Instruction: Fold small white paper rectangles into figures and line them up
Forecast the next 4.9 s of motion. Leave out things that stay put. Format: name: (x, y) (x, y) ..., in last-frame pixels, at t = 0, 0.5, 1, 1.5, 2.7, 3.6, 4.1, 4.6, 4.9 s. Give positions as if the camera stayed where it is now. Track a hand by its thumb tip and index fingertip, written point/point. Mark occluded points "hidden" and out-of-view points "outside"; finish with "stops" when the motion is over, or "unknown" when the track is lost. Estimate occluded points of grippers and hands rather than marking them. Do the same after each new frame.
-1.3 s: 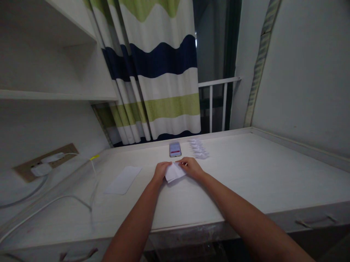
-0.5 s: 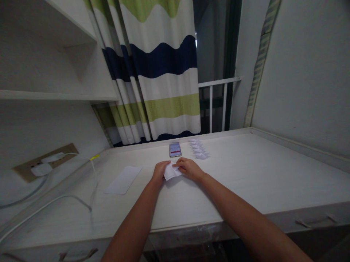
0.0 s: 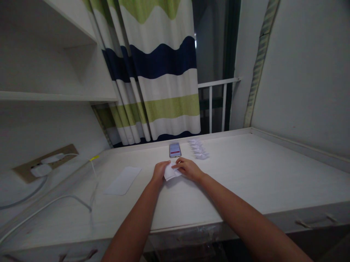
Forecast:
partly folded white paper: (172, 172) (173, 173) (174, 172) (176, 167) (178, 168) (179, 169) (177, 166) (175, 165) (174, 164)
left hand: (172, 162)/(171, 164) (173, 162)/(173, 164) (175, 163)/(174, 164) (179, 165)/(177, 161) (179, 168)/(178, 163) (181, 169)/(179, 164) (178, 167)/(177, 162) (176, 165)/(174, 161) (174, 163)/(173, 160)
right hand: (177, 169)/(172, 168) (179, 170)/(171, 168) (176, 167)/(177, 165) (179, 164)/(181, 164) stops

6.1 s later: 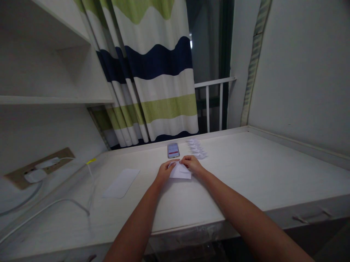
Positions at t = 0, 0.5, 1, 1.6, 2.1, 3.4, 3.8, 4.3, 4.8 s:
left hand: (177, 164)/(179, 161) (176, 163)/(179, 161) (173, 159)/(178, 162) (172, 159)/(179, 163) (180, 169)/(180, 172) (181, 172)/(180, 175) (181, 172)/(181, 174) (179, 165)/(181, 170) (178, 166)/(178, 173)
right hand: (180, 162)/(182, 164) (178, 162)/(179, 163) (177, 163)/(179, 165) (177, 162)/(177, 163) (176, 162)/(175, 164) (175, 164)/(175, 169) (174, 166)/(176, 169) (176, 163)/(177, 166) (178, 161)/(180, 165)

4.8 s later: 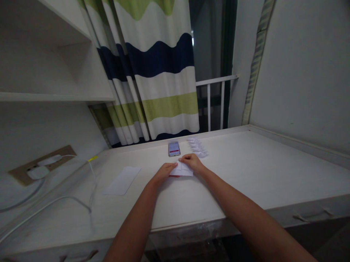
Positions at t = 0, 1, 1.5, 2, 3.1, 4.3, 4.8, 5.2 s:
partly folded white paper: (182, 170) (181, 170) (173, 162) (173, 165) (175, 163) (177, 163) (177, 161) (175, 159)
left hand: (179, 164)/(179, 171) (182, 167)/(179, 172) (174, 161)/(172, 158) (174, 162)/(174, 161) (174, 160)/(177, 161) (178, 164)/(177, 158) (176, 162)/(175, 156) (173, 159)/(172, 153)
right hand: (179, 160)/(181, 163) (177, 160)/(179, 164) (177, 165)/(175, 157) (177, 161)/(177, 162) (179, 159)/(179, 159) (177, 165)/(178, 163) (179, 163)/(179, 161) (181, 159)/(180, 156)

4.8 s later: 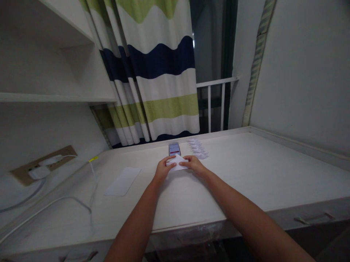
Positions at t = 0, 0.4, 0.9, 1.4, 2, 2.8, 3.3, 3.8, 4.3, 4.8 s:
left hand: (177, 163)/(176, 157) (173, 160)/(172, 154) (171, 158)/(172, 154) (172, 161)/(173, 161) (175, 163)/(174, 159) (173, 162)/(172, 157) (174, 161)/(173, 158) (174, 161)/(174, 158) (176, 162)/(177, 164) (177, 164)/(178, 166)
right hand: (179, 164)/(180, 162) (182, 161)/(180, 157) (185, 159)/(183, 154) (186, 160)/(183, 158) (182, 160)/(181, 157) (183, 160)/(182, 156) (183, 158)/(182, 157) (183, 155)/(183, 156) (182, 157)/(182, 157) (179, 161)/(179, 161)

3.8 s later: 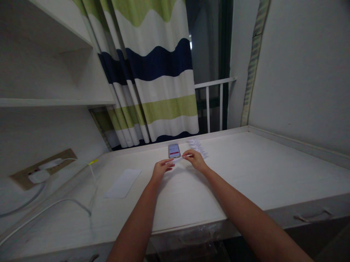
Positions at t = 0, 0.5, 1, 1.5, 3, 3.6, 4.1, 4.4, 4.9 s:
left hand: (174, 162)/(173, 159) (175, 163)/(177, 165) (177, 165)/(178, 167) (176, 162)/(178, 165) (179, 166)/(179, 167) (178, 167)/(177, 167) (178, 166)/(175, 165) (181, 169)/(177, 166) (181, 168)/(176, 166)
right hand: (183, 156)/(182, 157) (182, 158)/(182, 158) (179, 162)/(179, 162) (180, 159)/(180, 160) (181, 162)/(181, 160) (179, 164)/(179, 159) (176, 165)/(178, 164) (176, 167)/(179, 165) (177, 165)/(177, 161)

